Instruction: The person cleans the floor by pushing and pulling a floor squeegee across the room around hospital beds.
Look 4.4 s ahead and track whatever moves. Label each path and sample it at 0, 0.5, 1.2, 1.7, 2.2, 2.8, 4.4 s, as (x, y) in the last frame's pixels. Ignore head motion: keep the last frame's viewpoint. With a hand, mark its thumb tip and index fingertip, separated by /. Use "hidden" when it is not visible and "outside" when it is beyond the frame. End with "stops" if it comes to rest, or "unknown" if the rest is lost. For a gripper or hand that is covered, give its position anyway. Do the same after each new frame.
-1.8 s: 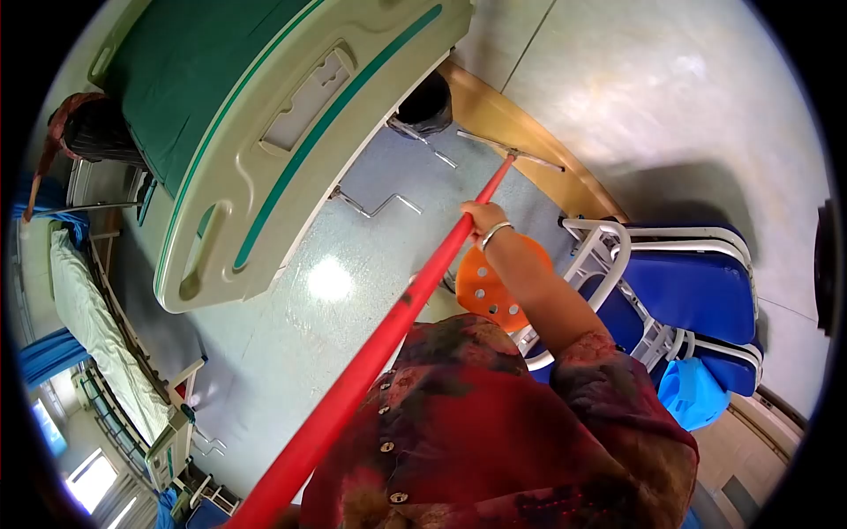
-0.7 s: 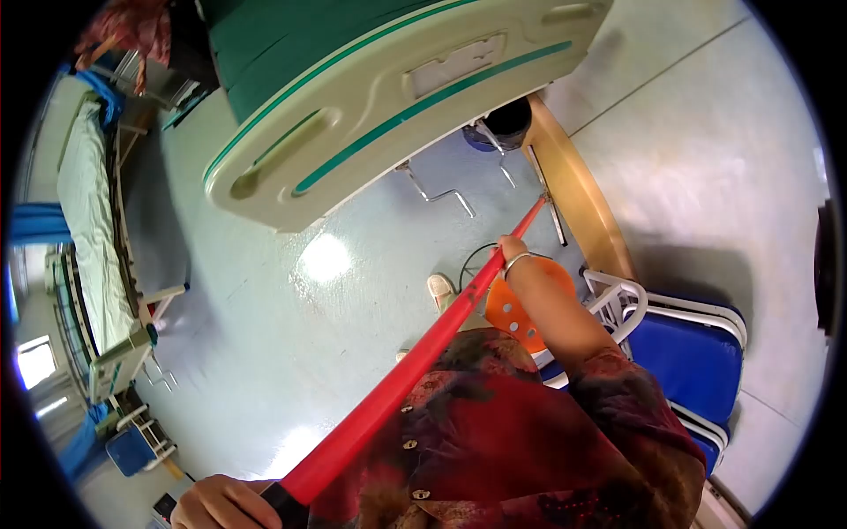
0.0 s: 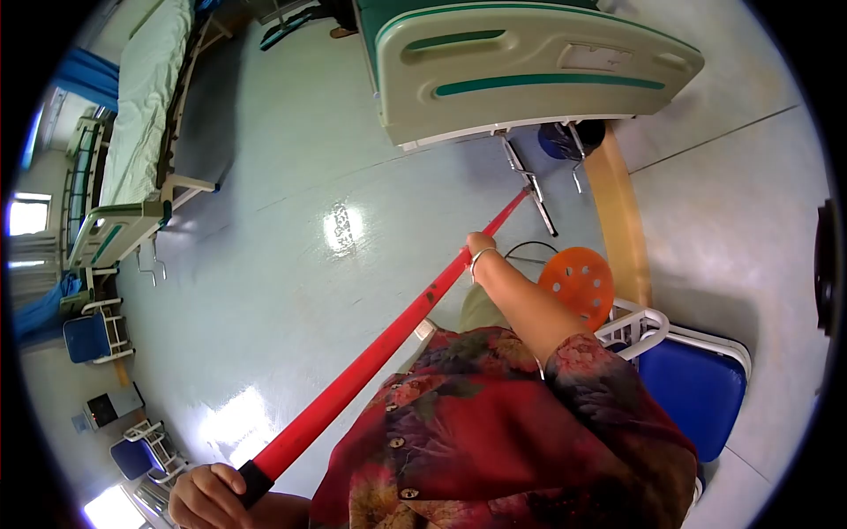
red-handled floor squeegee: (413, 315) (360, 348) (288, 392) (355, 336) (362, 337) (355, 330) (281, 522)

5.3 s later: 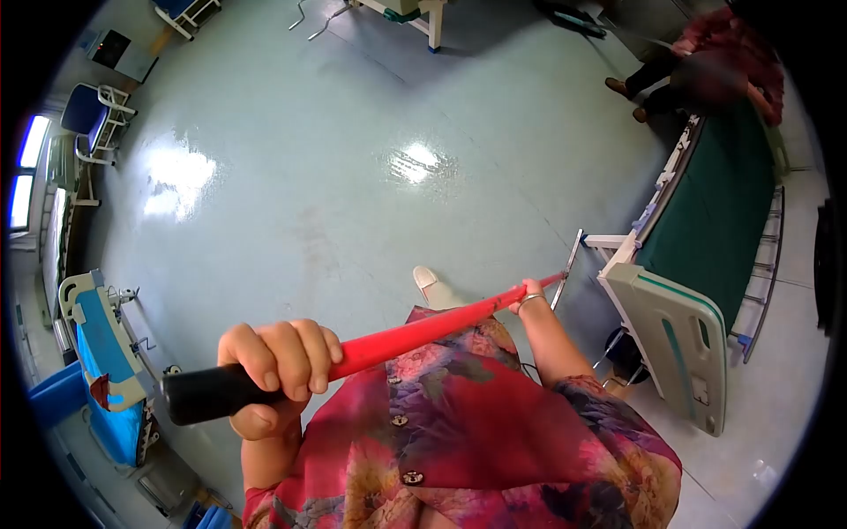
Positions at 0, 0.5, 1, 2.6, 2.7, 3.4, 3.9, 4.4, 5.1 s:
red-handled floor squeegee: (453, 321) (331, 298) (184, 375) hidden (207, 339) (337, 326) (479, 293) (540, 253) (546, 243)
left hand: (278, 424)/(271, 386) (118, 460)/(118, 447) unknown
right hand: (524, 279)/(520, 283) (423, 229)/(420, 235) (229, 306)/(230, 305) unknown

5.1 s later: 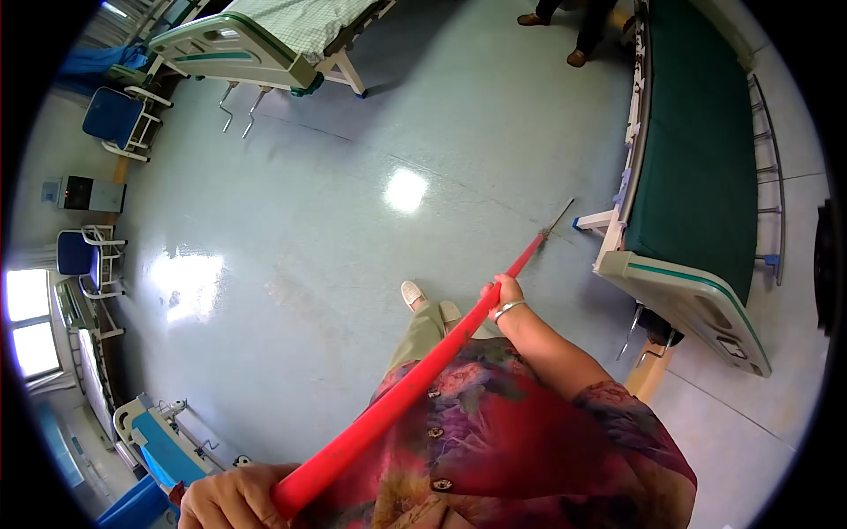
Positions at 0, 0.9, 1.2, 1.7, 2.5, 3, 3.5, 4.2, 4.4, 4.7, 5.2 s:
red-handled floor squeegee: (449, 348) (241, 319) (293, 285) (480, 150) (577, 68) (533, 77) (339, 136) (498, 113) (548, 95) (572, 62) (575, 60)
left hand: outside outside/(142, 528) (124, 482)/(106, 464) (149, 105)/(142, 113) outside outside (117, 171)/(115, 198) (216, 53)/(221, 40) outside outside outside
right hand: (496, 274)/(494, 280) (313, 240)/(313, 245) (398, 204)/(399, 210) (556, 175)/(545, 178) (608, 143)/(604, 145) (547, 119)/(546, 121) (351, 147)/(353, 152) (536, 133)/(536, 138) (584, 142)/(582, 148) (606, 129)/(601, 133) (601, 114)/(600, 115)

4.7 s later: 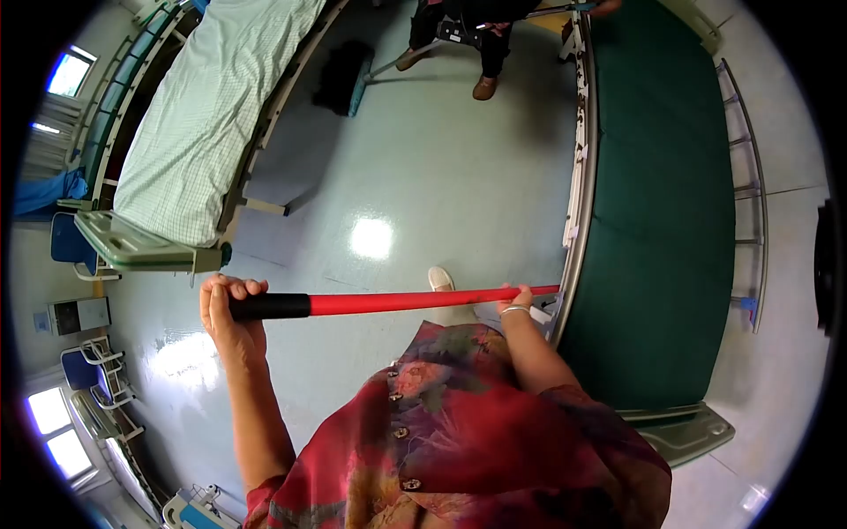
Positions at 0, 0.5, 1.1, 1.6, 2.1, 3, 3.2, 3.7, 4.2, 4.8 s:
red-handled floor squeegee: (439, 299) (457, 257) (372, 365) (298, 459) (289, 445) outside outside outside (333, 501) outside
left hand: (218, 284)/(226, 282) (278, 246)/(278, 246) outside outside outside outside outside outside outside outside
right hand: (521, 283)/(517, 285) (521, 247)/(520, 248) (408, 287)/(416, 282) (295, 375)/(297, 373) (303, 328)/(310, 332) (276, 498)/(278, 497) (286, 508)/(288, 505) (292, 481)/(296, 481) (363, 409)/(367, 411) (330, 495)/(332, 497)

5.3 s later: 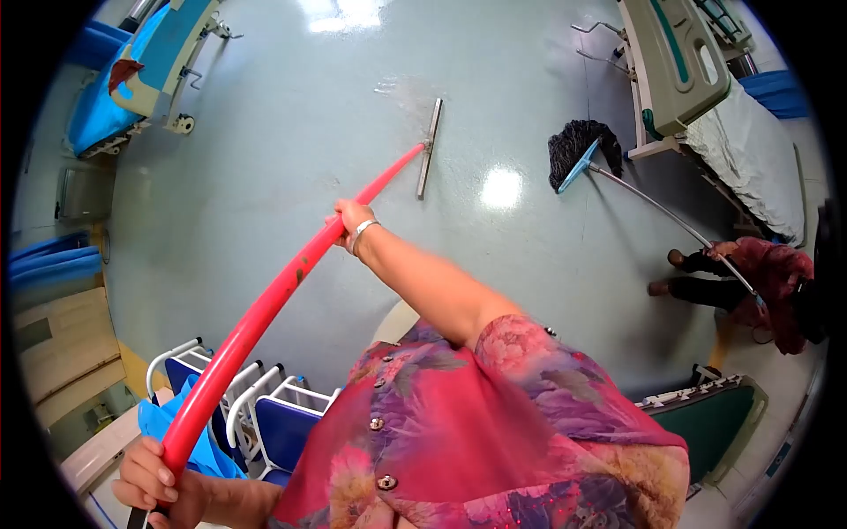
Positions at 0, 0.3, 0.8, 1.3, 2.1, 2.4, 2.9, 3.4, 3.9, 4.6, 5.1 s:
red-handled floor squeegee: (291, 278) (354, 357) (588, 415) (640, 434) (697, 402) (711, 401) (744, 354) (777, 324) (750, 355) (746, 343) (767, 325)
right hand: (338, 207)/(337, 209) (392, 259)/(392, 261) (566, 343)/(559, 343) (625, 396)/(623, 401) (659, 382)/(654, 381) (668, 385)/(664, 382) (699, 337)/(696, 337) (737, 283)/(737, 286) (697, 370)/(695, 369) (691, 364)/(691, 362) unknown

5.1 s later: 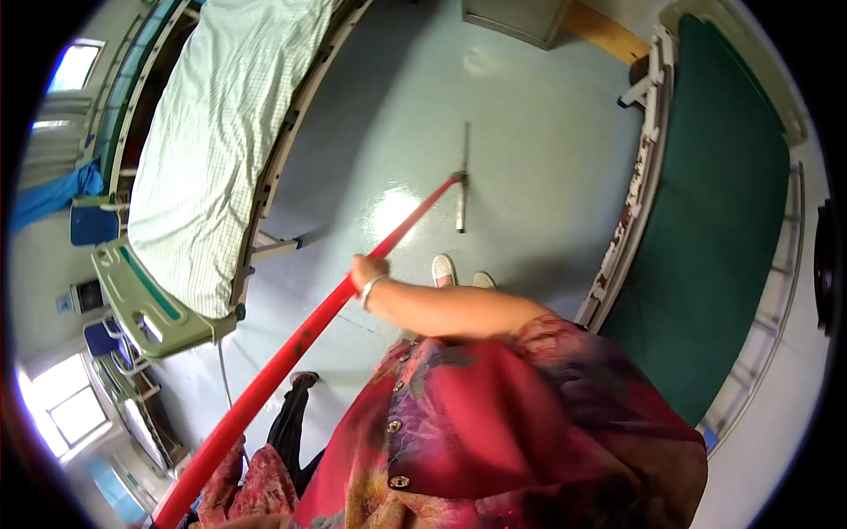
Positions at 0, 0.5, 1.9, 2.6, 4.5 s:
red-handled floor squeegee: (387, 335) (269, 365) (551, 124) (571, 144) (331, 181)

